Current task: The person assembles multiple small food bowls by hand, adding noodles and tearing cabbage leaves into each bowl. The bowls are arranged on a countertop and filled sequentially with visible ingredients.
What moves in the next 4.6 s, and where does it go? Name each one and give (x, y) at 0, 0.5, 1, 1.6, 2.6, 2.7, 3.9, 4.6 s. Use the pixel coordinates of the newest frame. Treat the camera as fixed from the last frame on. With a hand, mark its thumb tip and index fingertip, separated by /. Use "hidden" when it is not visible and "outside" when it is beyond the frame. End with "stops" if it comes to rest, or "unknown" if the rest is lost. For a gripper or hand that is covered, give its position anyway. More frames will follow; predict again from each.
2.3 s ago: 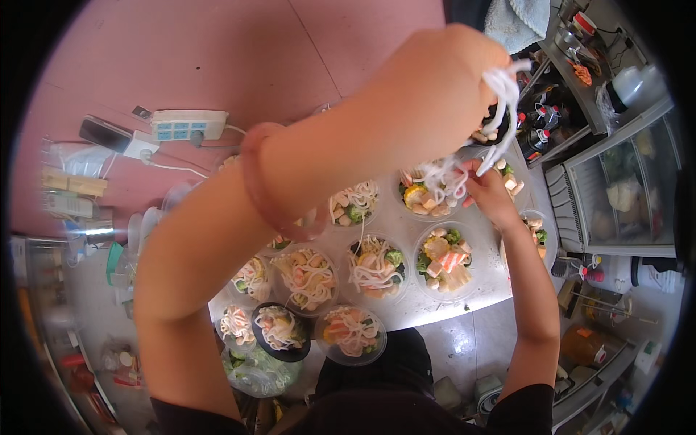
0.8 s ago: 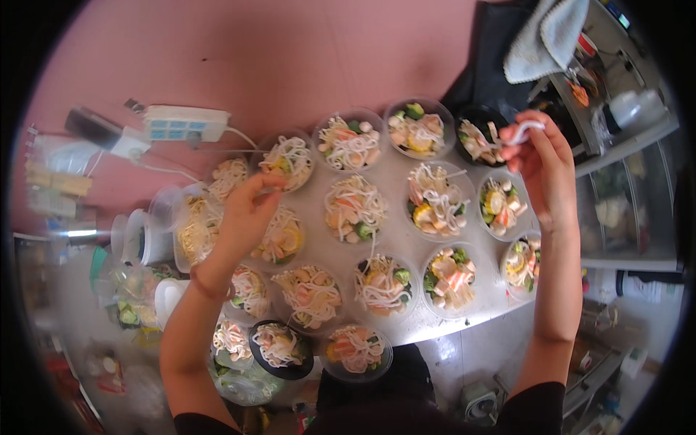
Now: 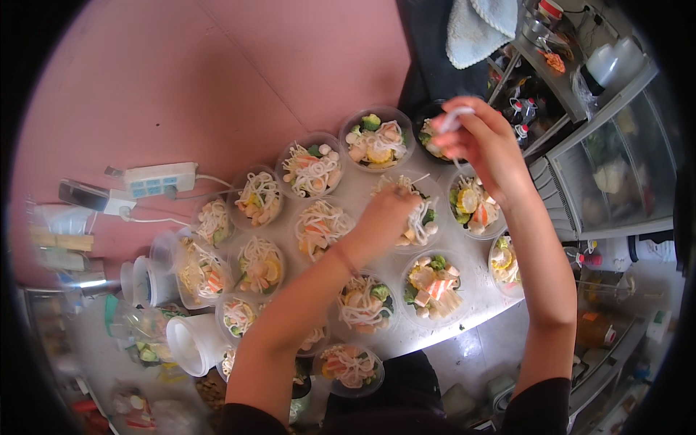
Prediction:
handful of white noodles: (418, 209) (402, 200) (402, 203) (422, 186) hidden hidden hidden hidden
handful of white noodles: hidden hidden hidden hidden hidden hidden (150, 348) (128, 346)
a few white noodle strands: (452, 120) (378, 139) (378, 139) (378, 139) hidden hidden hidden hidden
left hand: (410, 211)/(417, 202) (335, 225)/(341, 215) (215, 345)/(219, 338) (224, 359)/(228, 352) (185, 373)/(182, 366) (184, 371)/(180, 364) (140, 353)/(138, 347) (86, 372)/(84, 364)
right hand: (463, 112)/(446, 109) (414, 155)/(403, 140) (409, 190)/(410, 183) (431, 136)/(437, 144) (445, 199)/(445, 181) (447, 204)/(446, 184) (472, 298)/(470, 279) outside

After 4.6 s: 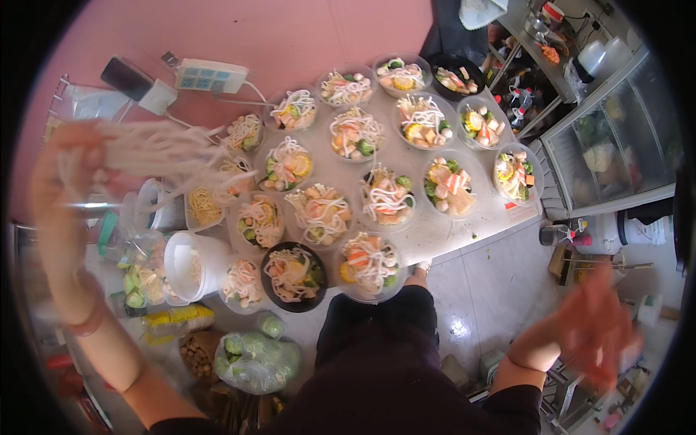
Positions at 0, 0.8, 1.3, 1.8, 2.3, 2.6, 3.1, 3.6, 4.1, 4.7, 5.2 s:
handful of white noodles: (152, 152) (462, 171) (493, 137) (499, 140) (576, 124) (524, 165) (508, 165) stops
left hand: (80, 167)/(83, 161) (453, 161)/(466, 153) (473, 114)/(501, 108) (492, 116)/(521, 89) (578, 100)/(585, 100) (525, 152)/(530, 146) (336, 120)/(338, 100) (183, 285)/(176, 275) (200, 278)/(199, 269) (197, 268)/(199, 262) (150, 261)/(148, 257)
right hand: (597, 357)/(598, 338) (652, 318)/(650, 326) (657, 293)/(648, 286) (661, 270)/(648, 265) (654, 264)/(638, 255) (644, 241)/(622, 237) (508, 208)/(510, 194) (456, 183)/(456, 174) (455, 190)/(452, 183) (548, 137)/(540, 134) (535, 165)/(535, 159)

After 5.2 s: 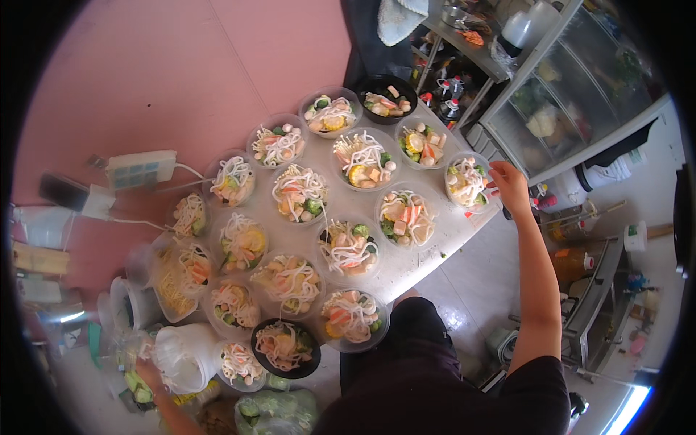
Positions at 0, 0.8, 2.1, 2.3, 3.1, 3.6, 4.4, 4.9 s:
handful of white noodles: (141, 350) (38, 308) (452, 61) (455, 38) (389, 71) (387, 102) stops
right hand: (493, 172)/(492, 166) (492, 141)/(485, 136) (457, 134)/(445, 118) (445, 131)/(432, 113) (433, 149)/(433, 146) (440, 132)/(438, 132) (442, 138)/(432, 129) (416, 145)/(409, 139)

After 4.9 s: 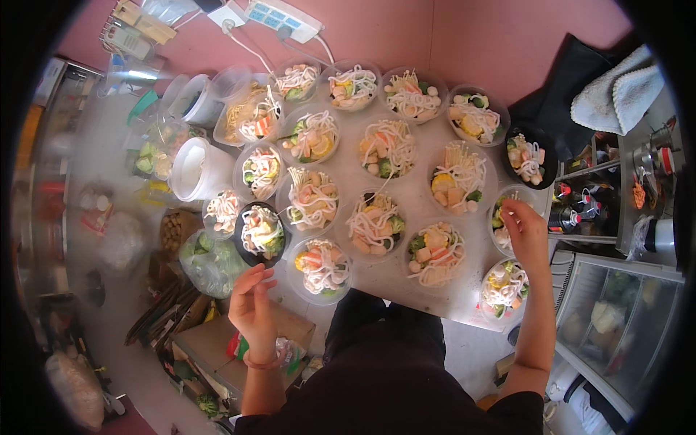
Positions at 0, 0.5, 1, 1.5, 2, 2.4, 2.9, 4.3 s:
left hand: (258, 284)/(258, 274) (237, 292)/(238, 283) (346, 335)/(358, 329) (322, 312)/(328, 306) (288, 311)/(287, 303) (279, 312)/(278, 305) (256, 285)/(257, 278) (161, 242)/(158, 236)
right hand: (505, 214)/(505, 202) (500, 244)/(502, 232) (333, 311)/(337, 307) (391, 215)/(382, 202) (403, 161)/(404, 152) (425, 172)/(425, 165) (389, 265)/(388, 256) (199, 160)/(203, 158)

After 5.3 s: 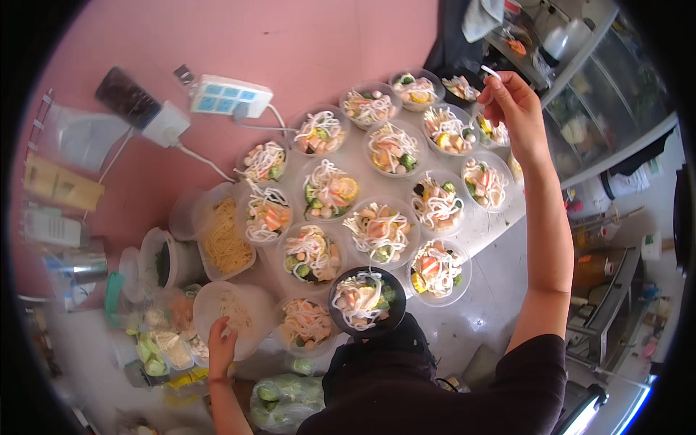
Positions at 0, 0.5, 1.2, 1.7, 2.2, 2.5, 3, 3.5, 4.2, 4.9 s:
single white noodle strand: (490, 74) (582, 170) (571, 169) (564, 129) (525, 67) (537, 73) (485, 54) hidden hidden hidden
small clump of white noodles: hidden hidden (217, 331) (217, 329) (225, 332) (226, 331) (226, 335) (227, 346) (194, 347) hidden
left hand: (235, 334)/(227, 319) (238, 319)/(235, 312) (209, 325)/(209, 326) (203, 332)/(205, 336) (215, 337)/(215, 339) (218, 334)/(218, 335) (223, 337)/(221, 338) (224, 346)/(221, 345) (200, 342)/(183, 337) (178, 432)/(167, 434)
right hand: (494, 79)/(488, 86) (583, 171)/(574, 169) (587, 161)/(578, 160) (569, 127)/(559, 126) (545, 59)/(532, 57) (553, 66)/(541, 65) (500, 43)/(489, 46) (433, 76)/(432, 65) (408, 122)/(401, 114) outside/(211, 422)

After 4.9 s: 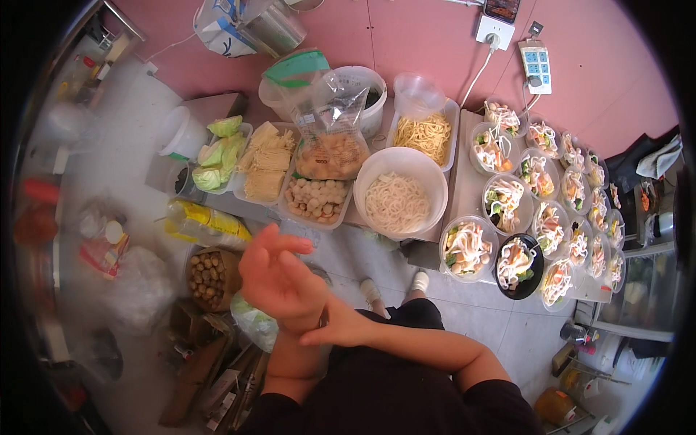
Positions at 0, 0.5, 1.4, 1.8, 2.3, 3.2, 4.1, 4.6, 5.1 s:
translucent white noodle tub: (400, 194) (400, 194) (314, 237) (186, 202) (204, 96) (247, 88) stops
green cabbage wedge: (225, 126) (225, 126) (225, 126) (225, 126) (225, 126) (225, 126) (205, 119) (367, 213) (431, 258)
left hand: (289, 253)/(261, 244) (324, 222)/(320, 210) (281, 286)/(277, 261) (192, 260)/(187, 242) (207, 126)/(204, 121) (247, 109)/(248, 114) (199, 128)/(206, 116) (344, 229)/(342, 171) (412, 264)/(426, 235)
right hand: (303, 340)/(293, 273) (372, 287)/(370, 269) (434, 277)/(430, 264) (378, 235)/(373, 224) (291, 193)/(298, 192) (273, 179)/(280, 172) (266, 192)/(279, 168) (346, 249)/(388, 207) (400, 288)/(446, 256)

